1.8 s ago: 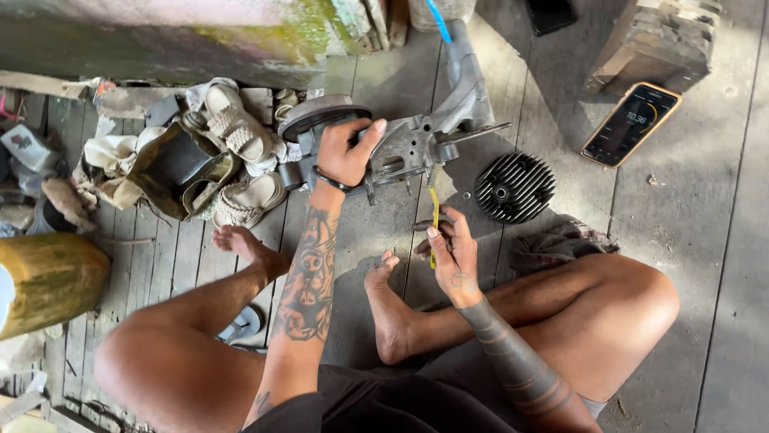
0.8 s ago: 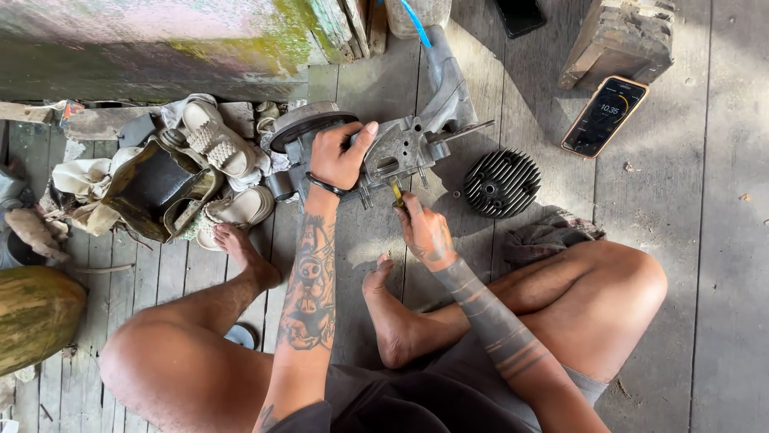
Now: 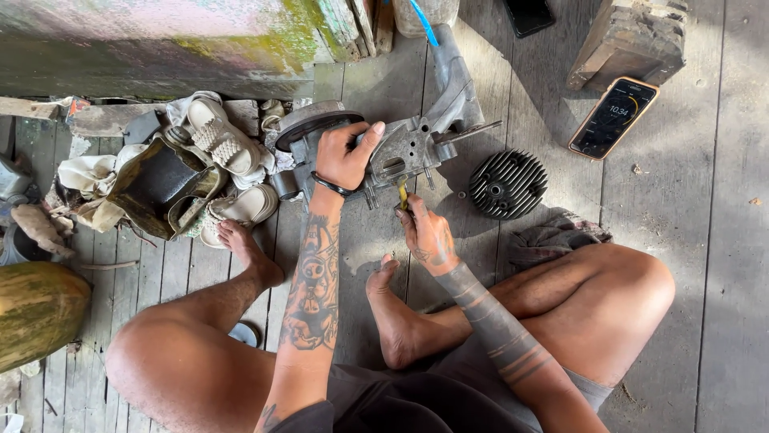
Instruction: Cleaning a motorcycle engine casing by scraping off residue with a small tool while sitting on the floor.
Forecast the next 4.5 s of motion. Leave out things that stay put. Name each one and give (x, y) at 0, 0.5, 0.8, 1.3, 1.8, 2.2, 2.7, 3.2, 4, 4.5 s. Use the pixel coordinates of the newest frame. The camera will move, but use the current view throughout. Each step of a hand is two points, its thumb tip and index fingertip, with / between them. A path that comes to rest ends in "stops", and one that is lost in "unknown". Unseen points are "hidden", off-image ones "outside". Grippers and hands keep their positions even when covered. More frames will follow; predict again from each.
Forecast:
small yellow toothbrush-like tool: (404, 197) (413, 194) (415, 195) (416, 195) stops
right hand: (399, 212)/(405, 198) (406, 208)/(414, 193) (406, 207)/(414, 193) (411, 206)/(418, 194) (413, 204)/(420, 192) (410, 205)/(417, 188) (412, 205)/(420, 191) (417, 207)/(424, 193) stops

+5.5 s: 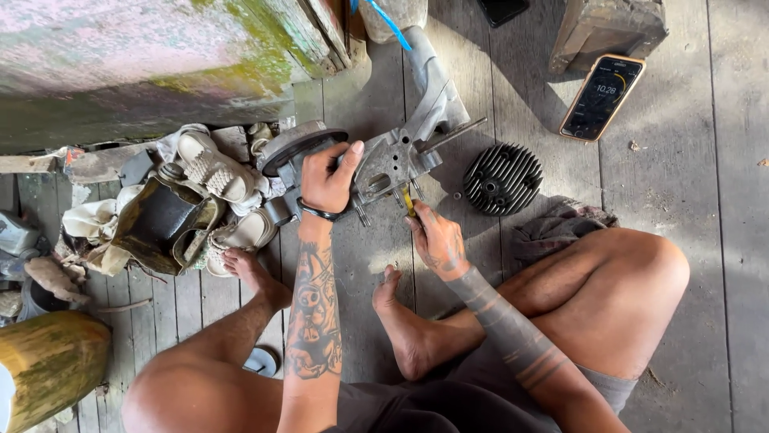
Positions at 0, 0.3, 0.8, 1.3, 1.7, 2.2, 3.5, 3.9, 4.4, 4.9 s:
small yellow toothbrush-like tool: (410, 204) (407, 203) (405, 206) (401, 206) (402, 207) (397, 206) (392, 211) (389, 212) (404, 209) (398, 232)
left hand: (358, 146)/(354, 170) (357, 145)/(353, 170) (359, 143)/(352, 171) (359, 144)/(353, 171) (359, 145)/(352, 173) (359, 145)/(351, 173) (360, 145)/(352, 176) (363, 145)/(356, 170) (322, 171)/(318, 142) (257, 232)/(250, 189)
right hand: (407, 217)/(411, 200) (408, 218)/(409, 202) (406, 217)/(407, 199) (404, 216)/(403, 199) (405, 216)/(403, 198) (401, 215)/(399, 199) (404, 218)/(395, 205) (399, 218)/(392, 205) (405, 223)/(404, 205) (407, 242)/(403, 237)

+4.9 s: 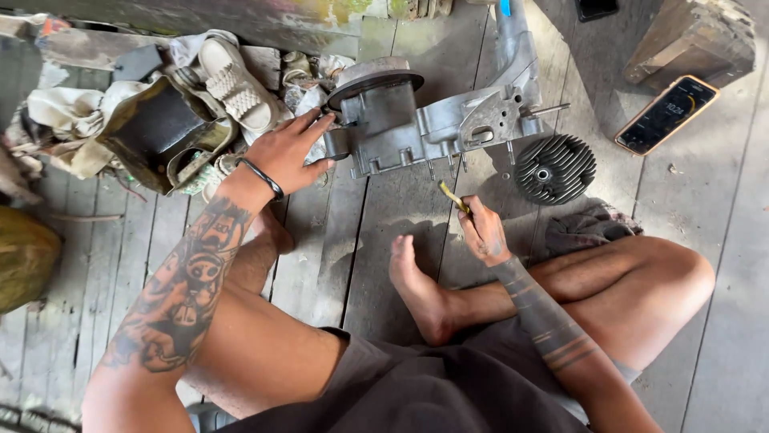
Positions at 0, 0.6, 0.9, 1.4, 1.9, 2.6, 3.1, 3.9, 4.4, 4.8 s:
small yellow toothbrush-like tool: (455, 200) (435, 207) (415, 196) (409, 194) (409, 178) (414, 179) (411, 181) (397, 178) (423, 168) (411, 173)
left hand: (328, 164)/(329, 116) (311, 81)/(302, 43) (285, 139)/(284, 89) (240, 135)/(237, 81) (266, 129)/(258, 76) (272, 130)/(264, 78) (276, 134)/(271, 84) (279, 136)/(276, 86) stops
right hand: (464, 211)/(459, 205) (442, 225)/(439, 220) (424, 213)/(424, 203) (420, 208)/(418, 193) (421, 198)/(406, 166) (433, 207)/(420, 182) (430, 213)/(417, 184) (411, 201)/(396, 175) (435, 188)/(424, 159) (434, 188)/(422, 163)

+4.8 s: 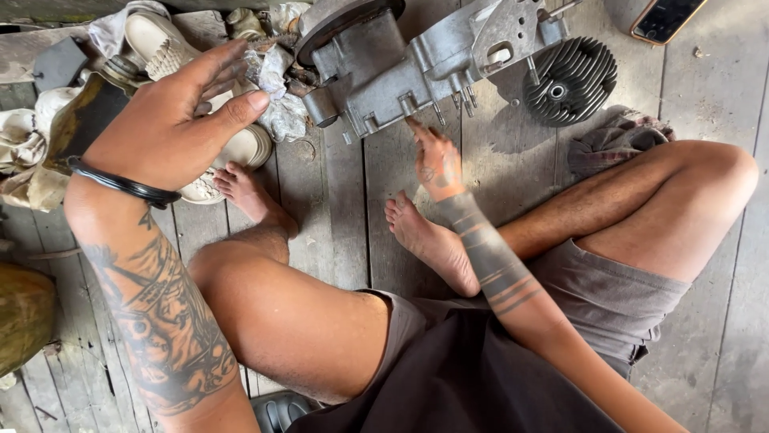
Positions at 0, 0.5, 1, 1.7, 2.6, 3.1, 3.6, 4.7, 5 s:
small yellow toothbrush-like tool: (399, 129) (384, 139) (402, 134) hidden (363, 121) (387, 134) (376, 126) (376, 125) (370, 130)
left hand: (256, 105)/(236, 43) (259, 110)/(244, 47) (254, 112)/(244, 50) (250, 111)/(227, 60) (263, 101)/(240, 57) (244, 110)/(229, 67) (242, 119)/(226, 72) (251, 124)/(234, 78) (248, 124)/(232, 76)
right hand: (427, 141)/(409, 116) (396, 160)/(380, 131) (416, 147)/(394, 126) (416, 137)/(392, 110) (380, 148)/(366, 125) (411, 151)/(404, 128) (396, 144)/(385, 102) (385, 142)/(378, 118) (378, 151)/(380, 113)

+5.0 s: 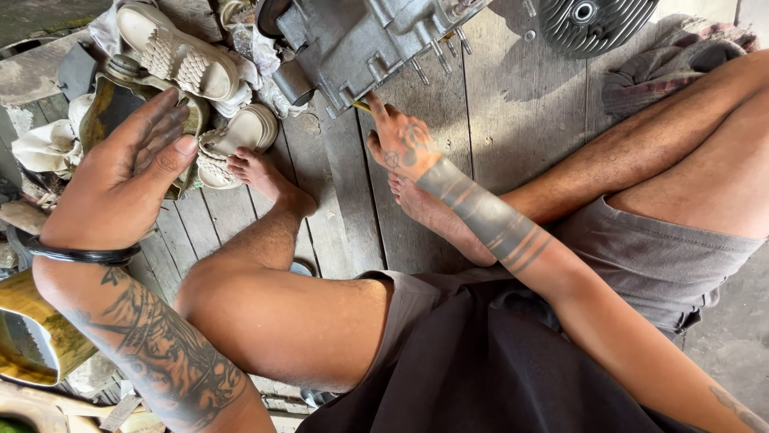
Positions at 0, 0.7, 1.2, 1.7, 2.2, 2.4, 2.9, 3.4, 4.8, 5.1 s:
small yellow toothbrush-like tool: (364, 107) (390, 103) (364, 122) (361, 136) (379, 141) (403, 125) (398, 120) (421, 129) (368, 126) (366, 125)
left hand: (190, 149)/(171, 97) (189, 150)/(169, 101) (195, 150)/(175, 97) (199, 153)/(176, 99) (202, 151)/(182, 101) (195, 153)/(175, 102) (194, 155)/(181, 98) (206, 149)/(187, 92) (210, 163)/(196, 116) (213, 153)/(200, 108)
right hand: (377, 129)/(372, 86) (401, 119)/(386, 103) (371, 133)/(355, 115) (369, 152)/(356, 131) (381, 139)/(364, 124) (409, 115)/(387, 99) (398, 111)/(379, 96) (427, 123)/(401, 105) (379, 136)/(363, 123) (381, 137)/(366, 120)

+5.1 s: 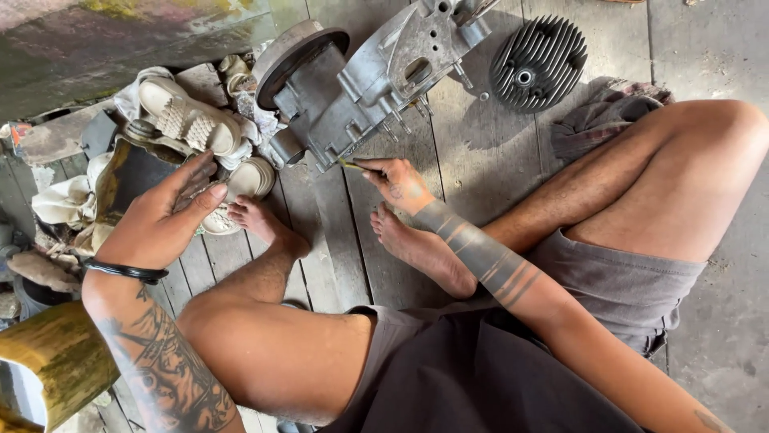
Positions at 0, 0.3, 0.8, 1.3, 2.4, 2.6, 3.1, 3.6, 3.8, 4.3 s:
small yellow toothbrush-like tool: (357, 167) (418, 137) (397, 149) (374, 158) (414, 132) (404, 134) (405, 121) (376, 144) (373, 150) (366, 153)
left hand: (219, 193)/(210, 156) (231, 182)/(218, 141) (231, 184)/(214, 141) (229, 183)/(217, 142) (229, 171)/(234, 162) (230, 174)/(234, 164) (228, 185)/(221, 153) (229, 185)/(206, 142) (236, 185)/(213, 140) (241, 188)/(220, 144)
right hand: (370, 177)/(357, 163) (427, 154)/(415, 131) (421, 160)/(405, 144) (407, 178)/(378, 149) (415, 147)/(399, 136) (405, 146)/(392, 135) (410, 142)/(395, 126) (393, 156)/(374, 133) (387, 165)/(368, 141) (389, 167)/(365, 144)

